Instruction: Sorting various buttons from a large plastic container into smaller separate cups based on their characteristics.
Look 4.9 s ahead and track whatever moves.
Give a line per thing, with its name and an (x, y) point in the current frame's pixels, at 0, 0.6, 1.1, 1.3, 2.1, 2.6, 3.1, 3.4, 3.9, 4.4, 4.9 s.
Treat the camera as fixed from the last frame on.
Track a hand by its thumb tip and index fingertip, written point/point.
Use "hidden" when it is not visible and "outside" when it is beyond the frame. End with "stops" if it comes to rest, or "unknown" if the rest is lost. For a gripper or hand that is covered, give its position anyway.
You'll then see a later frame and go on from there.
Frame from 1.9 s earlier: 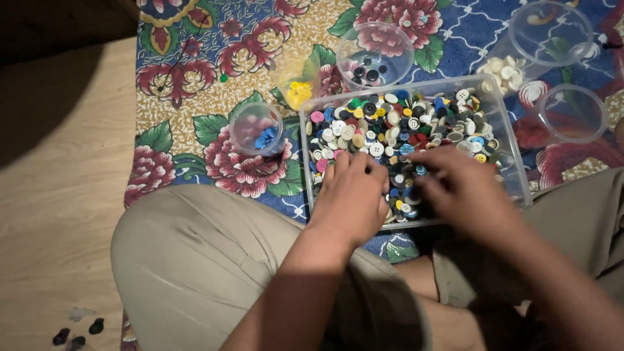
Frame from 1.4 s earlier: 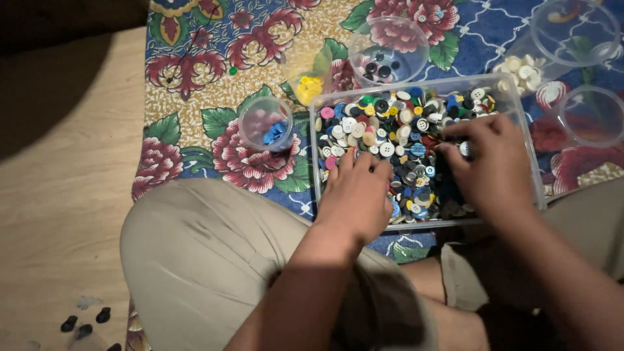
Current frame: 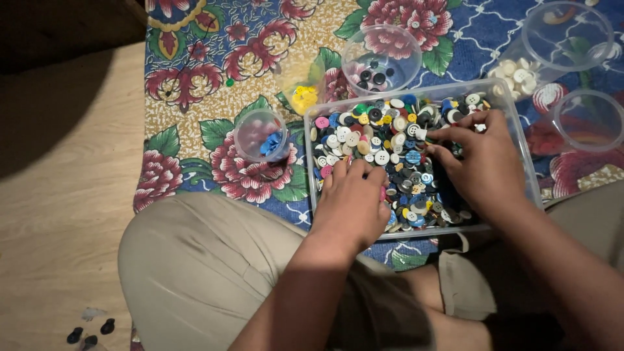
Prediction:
dark red button: hidden hidden (457, 158) (461, 159) (481, 143) hidden hidden hidden hidden hidden hidden
green button: hidden hidden (465, 153) (471, 157) (439, 172) (439, 172) (439, 172) (439, 172) (439, 172) (439, 172) hidden
left hand: (379, 206)/(379, 181) (376, 205)/(378, 181) (376, 207)/(377, 183) (378, 207)/(378, 182) (378, 207)/(379, 183) (386, 210)/(375, 186) (384, 187)/(380, 180) (395, 180)/(392, 173) (416, 149)/(418, 142) (426, 148)/(427, 148) (407, 174)/(407, 172)
right hand: (435, 151)/(437, 140) (451, 160)/(460, 149) (463, 169)/(457, 157) (464, 167)/(460, 160) (478, 153)/(462, 138) (477, 150)/(475, 140) (453, 142)/(457, 127) (454, 146)/(457, 146) (461, 160)/(468, 151) (466, 162)/(471, 154) (473, 159)/(472, 145)

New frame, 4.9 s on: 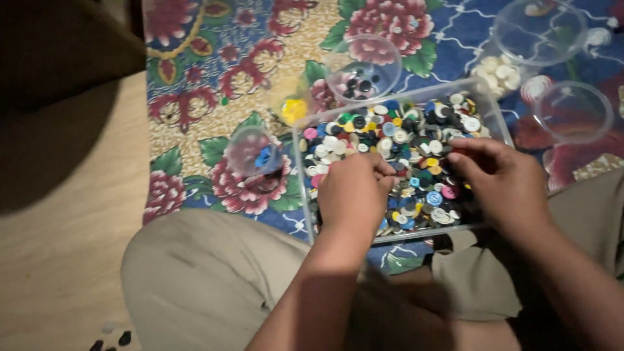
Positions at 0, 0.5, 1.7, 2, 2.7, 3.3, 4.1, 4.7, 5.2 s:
red button: hidden hidden hidden hidden (457, 173) (476, 170) hidden hidden hidden
left hand: (387, 181)/(388, 180) (407, 188)/(410, 190) (368, 201)/(368, 198) (368, 200)/(370, 197) (369, 204)/(370, 201) (380, 223)/(383, 219) (384, 226)/(389, 219) (385, 224)/(389, 219) (386, 219)/(387, 215)
right hand: (456, 163)/(455, 148) (435, 184)/(419, 170) (417, 186)/(406, 175) (415, 186)/(409, 180) (460, 177)/(456, 165) (504, 176)/(476, 157) (527, 158)/(511, 146) outside/(610, 108) (460, 175)/(461, 137)

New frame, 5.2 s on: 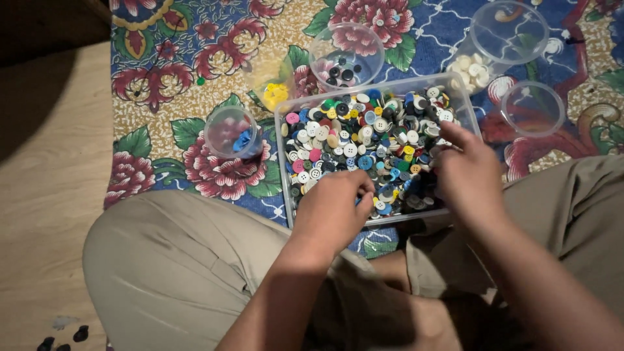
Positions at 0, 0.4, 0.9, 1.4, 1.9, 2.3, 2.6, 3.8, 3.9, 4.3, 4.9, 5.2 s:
left hand: (367, 198)/(367, 195) (354, 192)/(356, 180) (355, 192)/(356, 186) (353, 191)/(355, 183) (353, 190)/(354, 181) (353, 190)/(353, 177) (354, 191)/(354, 177) (356, 192)/(355, 177) (356, 192)/(355, 177) (355, 192)/(354, 177) (353, 187)/(354, 178) (354, 180)/(353, 176)
right hand: (433, 159)/(434, 125) (429, 152)/(416, 131) (441, 119)/(429, 117) (420, 136)/(415, 124) (402, 151)/(402, 132) (388, 151)/(388, 126) (395, 144)/(394, 118) (390, 166)/(385, 145) (390, 165)/(385, 145) (389, 163)/(379, 147) (400, 161)/(387, 146) (403, 167)/(396, 149)

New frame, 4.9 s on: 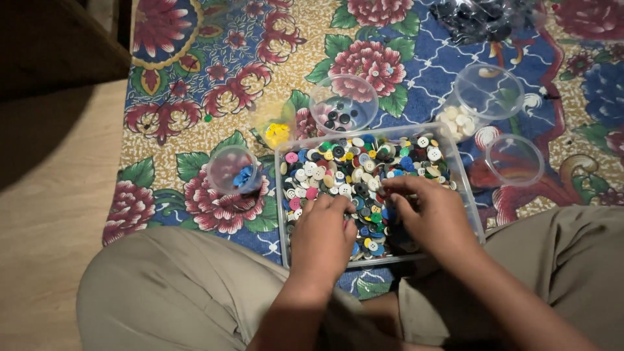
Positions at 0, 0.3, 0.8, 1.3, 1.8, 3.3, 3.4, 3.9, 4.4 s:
left hand: (350, 225)/(351, 216) (351, 219)/(350, 215) (346, 211)/(343, 207) (346, 214)/(342, 210) stops
right hand: (396, 202)/(384, 186) (399, 207)/(393, 190) (396, 219)/(393, 192) (389, 206)/(386, 179) (380, 206)/(381, 185) (377, 247)/(374, 235) (377, 240)/(373, 233) (384, 219)/(381, 210) (367, 249)/(367, 247)

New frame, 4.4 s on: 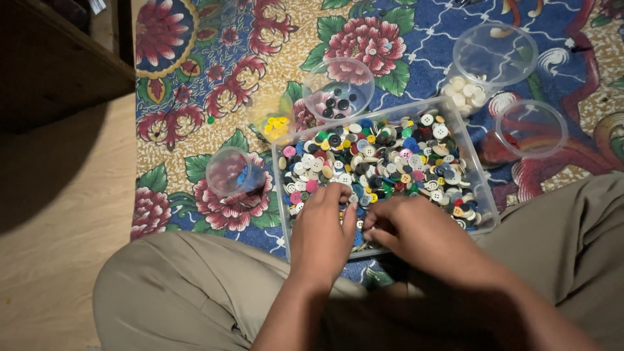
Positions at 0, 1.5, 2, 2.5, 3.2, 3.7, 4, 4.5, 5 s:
left hand: (351, 207)/(348, 196) (366, 200)/(360, 166) (357, 198)/(361, 185) (348, 191)/(339, 181) (363, 204)/(355, 194) (361, 208)/(351, 202) (352, 202)/(353, 180) (374, 221)/(374, 200) (360, 206)/(360, 188)
right hand: (375, 239)/(375, 237) (386, 193)/(380, 171) (393, 193)/(389, 181) (401, 182)/(392, 167) (388, 198)/(377, 182) (394, 196)/(377, 186) (411, 184)/(402, 164) (386, 198)/(375, 182) (436, 176)/(431, 154)

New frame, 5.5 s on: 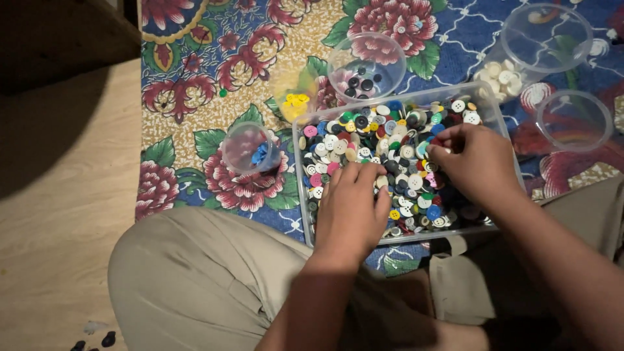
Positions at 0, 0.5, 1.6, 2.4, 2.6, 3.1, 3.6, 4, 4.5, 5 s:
dark red button: (436, 143) (462, 139) hidden hidden (503, 114) hidden hidden hidden hidden hidden
green button: hidden hidden hidden hidden hidden (575, 107) (456, 145) hidden hidden hidden
left hand: (382, 193)/(380, 173) (384, 193)/(384, 174) (386, 202)/(384, 183) (381, 198)/(380, 181) (379, 197)/(379, 176) (380, 197)/(381, 176) (381, 196)/(381, 178) (382, 197)/(382, 179) (379, 198)/(379, 176) (404, 222)/(406, 206)
right hand: (435, 152)/(445, 148) (479, 138)/(465, 137) (407, 156)/(413, 132) (455, 142)/(454, 130) (511, 122)/(502, 118) (589, 115)/(575, 110) (478, 137)/(470, 146) (456, 140)/(459, 134) (569, 116)/(549, 117) (455, 180)/(446, 168)

